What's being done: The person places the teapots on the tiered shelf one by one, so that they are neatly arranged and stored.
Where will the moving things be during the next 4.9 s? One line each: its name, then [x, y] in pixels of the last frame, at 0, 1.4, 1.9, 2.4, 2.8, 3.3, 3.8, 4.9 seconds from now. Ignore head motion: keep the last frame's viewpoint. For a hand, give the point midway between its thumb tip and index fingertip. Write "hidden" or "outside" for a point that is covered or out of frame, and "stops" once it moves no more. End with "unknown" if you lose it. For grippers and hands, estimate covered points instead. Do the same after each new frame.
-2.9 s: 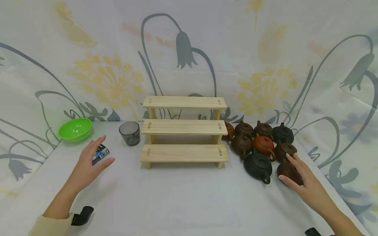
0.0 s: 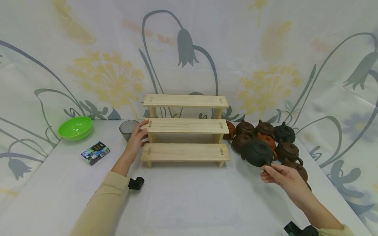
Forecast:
black clay teapot: [258, 153] [222, 123] [207, 112] [188, 103] [173, 98] [167, 95] stops
right hand: [263, 168] [228, 137] [210, 125] [190, 115] [174, 109] [163, 106] [162, 106] [191, 119]

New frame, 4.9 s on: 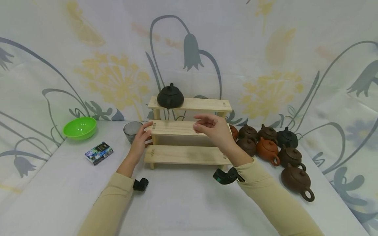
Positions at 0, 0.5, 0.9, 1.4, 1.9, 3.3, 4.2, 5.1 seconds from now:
brown clay teapot: [296, 178] [296, 178] [296, 178] [296, 178] [296, 178] [296, 178] hidden [266, 166]
right hand: [196, 121] [214, 129] [231, 135] [250, 146] [268, 156] [308, 187] unknown

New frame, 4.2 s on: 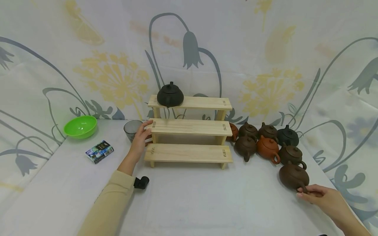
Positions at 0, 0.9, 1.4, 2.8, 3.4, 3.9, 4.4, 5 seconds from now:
brown clay teapot: hidden [264, 164] [250, 148] [206, 107] [198, 98] [195, 95] stops

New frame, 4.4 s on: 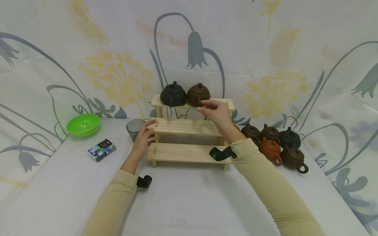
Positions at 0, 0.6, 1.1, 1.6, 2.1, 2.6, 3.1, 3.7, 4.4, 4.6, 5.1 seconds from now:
dark brown clay teapot: [247, 149] [247, 149] [247, 149] [247, 149] [247, 149] [247, 149] [249, 147] [250, 147] [251, 139] [250, 133] [245, 120]
right hand: [201, 105] [218, 115] [232, 128] [242, 139] [251, 150] [253, 158] [248, 158] [249, 158] [252, 151] [251, 146] [246, 131]

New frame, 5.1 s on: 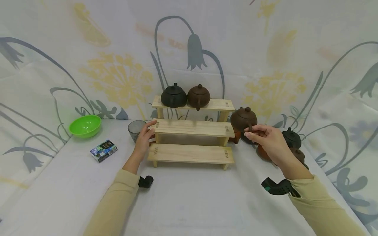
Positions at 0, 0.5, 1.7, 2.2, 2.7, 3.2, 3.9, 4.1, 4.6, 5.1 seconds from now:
dark brown clay teapot: [243, 120] [232, 109] [221, 97] stops
right hand: [246, 132] [235, 119] [224, 107] [229, 111] [237, 121] [240, 133] [238, 141] [237, 141] [236, 141] [241, 139]

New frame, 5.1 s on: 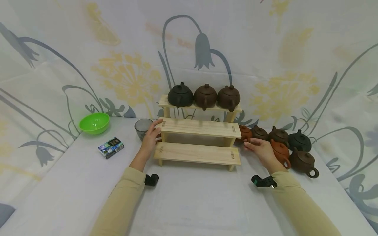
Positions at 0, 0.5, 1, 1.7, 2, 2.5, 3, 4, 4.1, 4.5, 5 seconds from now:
red-orange clay teapot: [244, 134] [251, 128] [251, 127] [234, 129] [223, 129] [202, 127] [186, 126] [179, 121] stops
right hand: [247, 141] [254, 137] [254, 138] [239, 142] [228, 142] [206, 139] [188, 137] [181, 134] [184, 135] [201, 138] [222, 142]

